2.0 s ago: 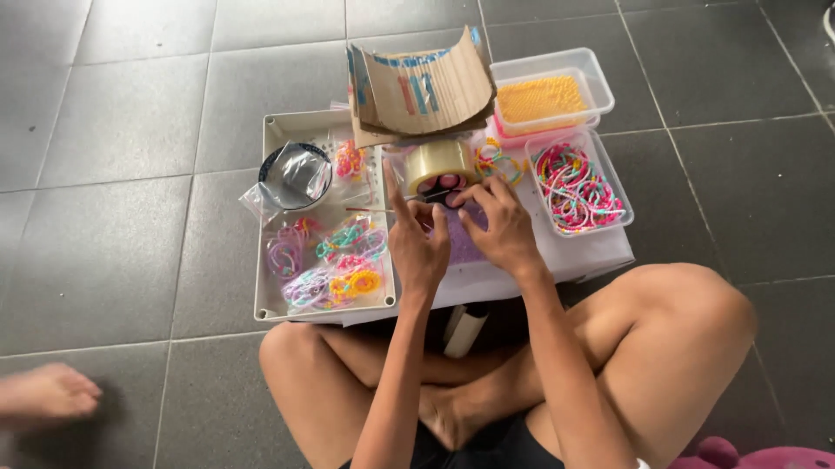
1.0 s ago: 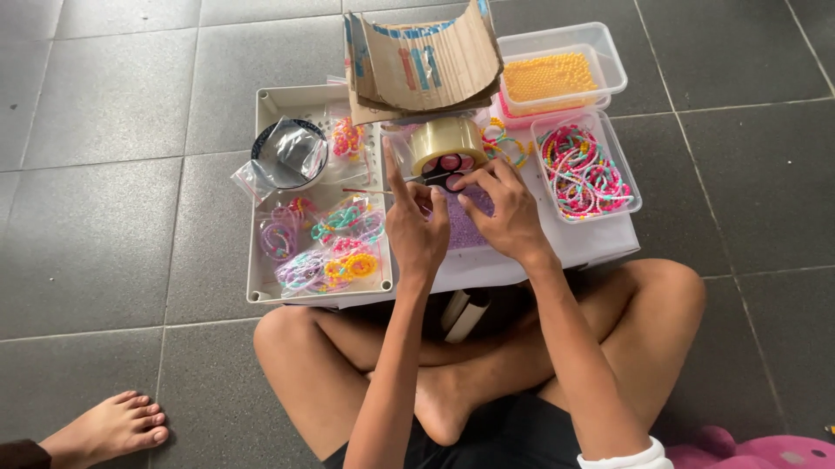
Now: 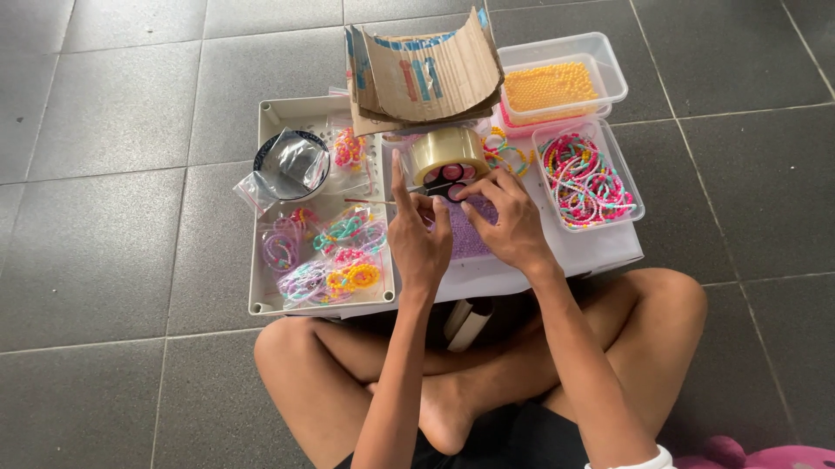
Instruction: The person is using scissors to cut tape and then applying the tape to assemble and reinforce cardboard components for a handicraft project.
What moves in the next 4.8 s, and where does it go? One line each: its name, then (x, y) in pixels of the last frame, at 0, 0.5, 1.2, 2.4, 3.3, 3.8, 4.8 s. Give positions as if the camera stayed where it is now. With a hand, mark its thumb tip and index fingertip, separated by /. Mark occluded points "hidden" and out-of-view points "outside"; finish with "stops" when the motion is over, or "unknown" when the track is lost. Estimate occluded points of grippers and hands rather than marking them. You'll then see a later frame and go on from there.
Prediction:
strip of clear tape: (403, 155) (404, 156) (405, 160) (419, 151) (418, 163) (429, 168) (436, 163)
left hand: (437, 204)/(390, 157) (437, 205)/(390, 159) (436, 207)/(390, 161) (444, 200)/(412, 157) (439, 200)/(415, 164) (449, 203)/(428, 160) (450, 202)/(436, 157)
right hand: (463, 207)/(462, 200) (463, 208)/(461, 201) (464, 210)/(461, 203) (460, 272)/(466, 261) (466, 259)/(465, 255) (457, 284)/(459, 276) (456, 294)/(453, 294)

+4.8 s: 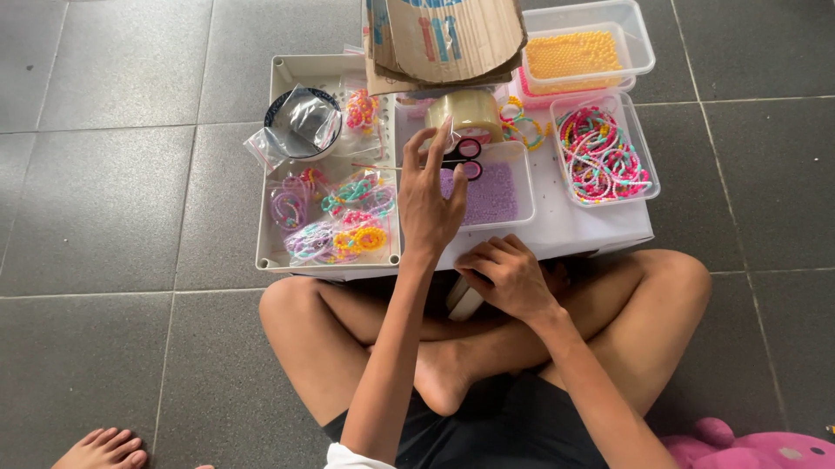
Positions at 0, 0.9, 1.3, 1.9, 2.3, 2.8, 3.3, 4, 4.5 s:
rolled cardboard piece: (465, 300) (465, 300) (465, 300) (462, 304) hidden hidden hidden hidden (465, 280)
right hand: (461, 265)/(459, 264) (453, 288)/(452, 273) (459, 305)/(441, 281) (469, 299)/(448, 291) (454, 295)/(438, 280) (456, 294)/(454, 295) (453, 295)/(463, 307) (450, 293)/(445, 295) (461, 282)/(459, 275)

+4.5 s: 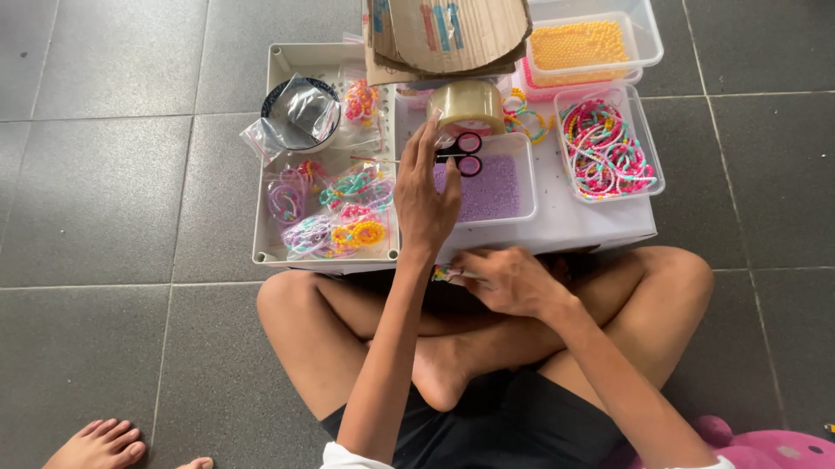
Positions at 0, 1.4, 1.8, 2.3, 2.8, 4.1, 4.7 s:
rolled cardboard piece: (465, 276) (498, 193) (495, 166) (479, 193) (484, 190) (490, 177) (492, 178)
bunch of colorful bead bracelets: (444, 274) (475, 140) (470, 118) (451, 151) (455, 147) (481, 128) (486, 127)
strip of clear tape: (437, 122) hidden (440, 117) (428, 107) hidden hidden hidden
left hand: (451, 162)/(435, 113) (429, 114)/(417, 99) (431, 123)/(431, 99) (420, 107)/(422, 89) (427, 115)/(415, 79) (442, 181)/(417, 123) (457, 185)/(420, 126)
right hand: (460, 278)/(458, 270) (482, 152)/(486, 143) (472, 134)/(480, 127) (459, 162)/(458, 152) (460, 157)/(459, 149) (486, 140)/(491, 136) (489, 137)/(493, 140)

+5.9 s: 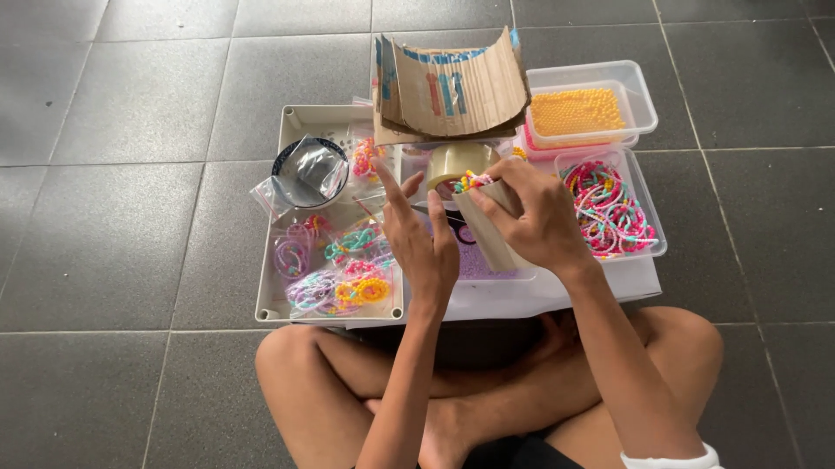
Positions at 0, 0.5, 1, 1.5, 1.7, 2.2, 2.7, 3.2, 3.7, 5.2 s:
rolled cardboard piece: (494, 228) (458, 215) (474, 222) (474, 223) (473, 223) (475, 220) (468, 223) (467, 228) (468, 227) (464, 221)
bunch of colorful bead bracelets: (470, 182) (423, 209) hidden hidden hidden hidden (426, 194) (421, 200) hidden hidden
strip of clear tape: (369, 176) (377, 182) (389, 174) hidden hidden hidden hidden hidden hidden (385, 181)
left hand: (434, 194)/(374, 160) (432, 195)/(382, 164) (431, 194)/(393, 161) (433, 197)/(400, 160) (433, 196)/(400, 159) (434, 194)/(400, 157) (430, 192)/(396, 156) (427, 196)/(393, 159) (429, 196)/(398, 160) (429, 212)/(381, 175)
right hand: (474, 195)/(483, 185) (450, 228)/(440, 168) (501, 204)/(510, 193) (506, 209)/(504, 188) (508, 211)/(508, 182) (514, 207)/(506, 191) (503, 215)/(506, 196) (501, 217)/(502, 207) (499, 222)/(504, 210) (458, 239)/(455, 196)

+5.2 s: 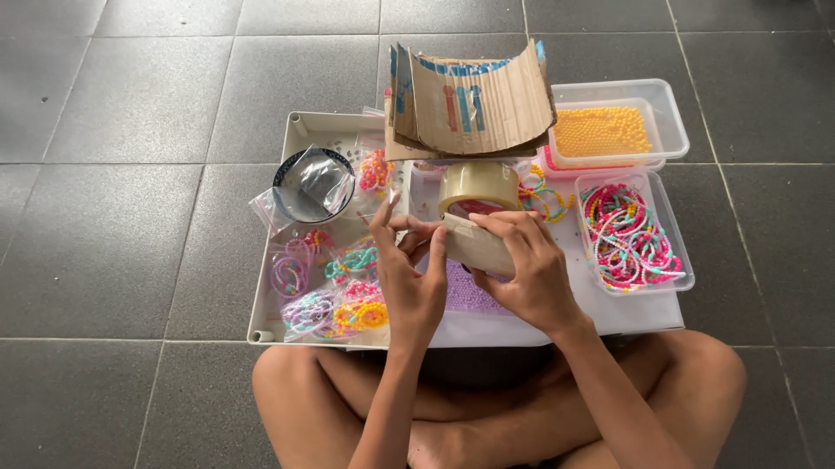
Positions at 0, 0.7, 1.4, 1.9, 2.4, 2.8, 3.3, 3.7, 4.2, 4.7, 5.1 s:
rolled cardboard piece: (478, 245) (480, 246) (477, 245) (469, 241) (471, 239) (474, 238) (466, 250) (443, 233) (433, 231) stops
black and pink scissors: hidden hidden hidden hidden hidden hidden (461, 224) (461, 224) (490, 222) (503, 210) (501, 204)
strip of clear tape: (394, 199) (402, 201) (425, 192) (430, 196) (408, 204) (425, 210) (396, 203) (364, 214) (354, 225) stops
left hand: (440, 234)/(390, 192) (448, 228)/(397, 190) (467, 234)/(419, 184) (471, 241)/(425, 184) (445, 236)/(398, 189) (470, 249)/(421, 196) (472, 252)/(388, 199) (438, 237)/(350, 206) (428, 237)/(386, 221) (429, 237)/(391, 223) (431, 239)/(396, 226)
right hand: (470, 262)/(470, 218) (468, 263)/(468, 226) (463, 262)/(462, 227) (461, 263)/(464, 221) (459, 261)/(457, 224) (467, 254)/(475, 217) (454, 269)/(462, 232) (453, 267)/(504, 184) (483, 239)/(489, 217) (515, 214)/(509, 209) (509, 209)/(503, 204)

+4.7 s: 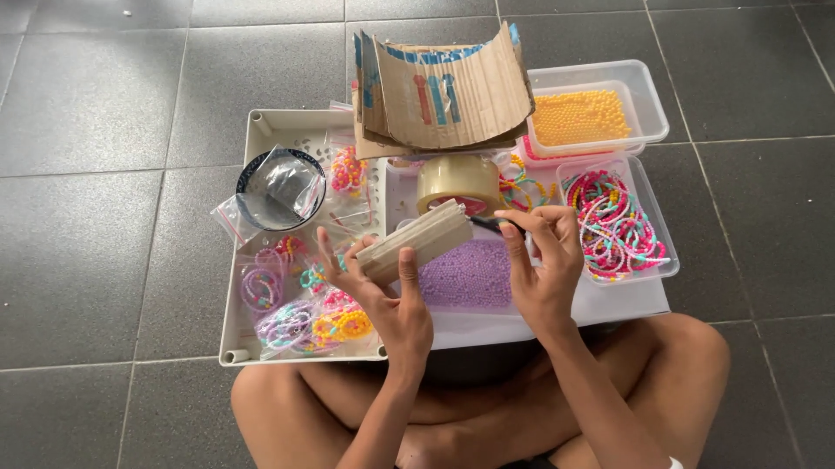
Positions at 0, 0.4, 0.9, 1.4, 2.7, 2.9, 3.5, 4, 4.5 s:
rolled cardboard piece: (415, 242) (418, 244) (434, 241) (457, 247) (454, 243) (458, 250) (465, 244) (446, 250) (436, 248)
black and pink scissors: (493, 225) (490, 214) (489, 211) (472, 203) stops
strip of clear tape: (331, 241) (335, 240) (341, 231) (365, 208) (378, 211) (377, 213) (390, 206) (369, 226) (362, 228)
left hand: (412, 249)/(370, 234) (414, 251)/(376, 237) (423, 244)/(322, 224) (451, 245)/(362, 203) (437, 256)/(373, 205) (429, 270)/(374, 206) (443, 258)/(375, 211) (415, 263)/(353, 215) (406, 260)/(346, 214)
right hand: (504, 220)/(496, 214) (497, 213)/(490, 208) (493, 214)/(486, 206) (464, 253)/(470, 228) (475, 254)/(472, 267) (467, 256)/(484, 250) (475, 251)/(497, 235) (465, 290)/(453, 222) (487, 266)/(460, 248)

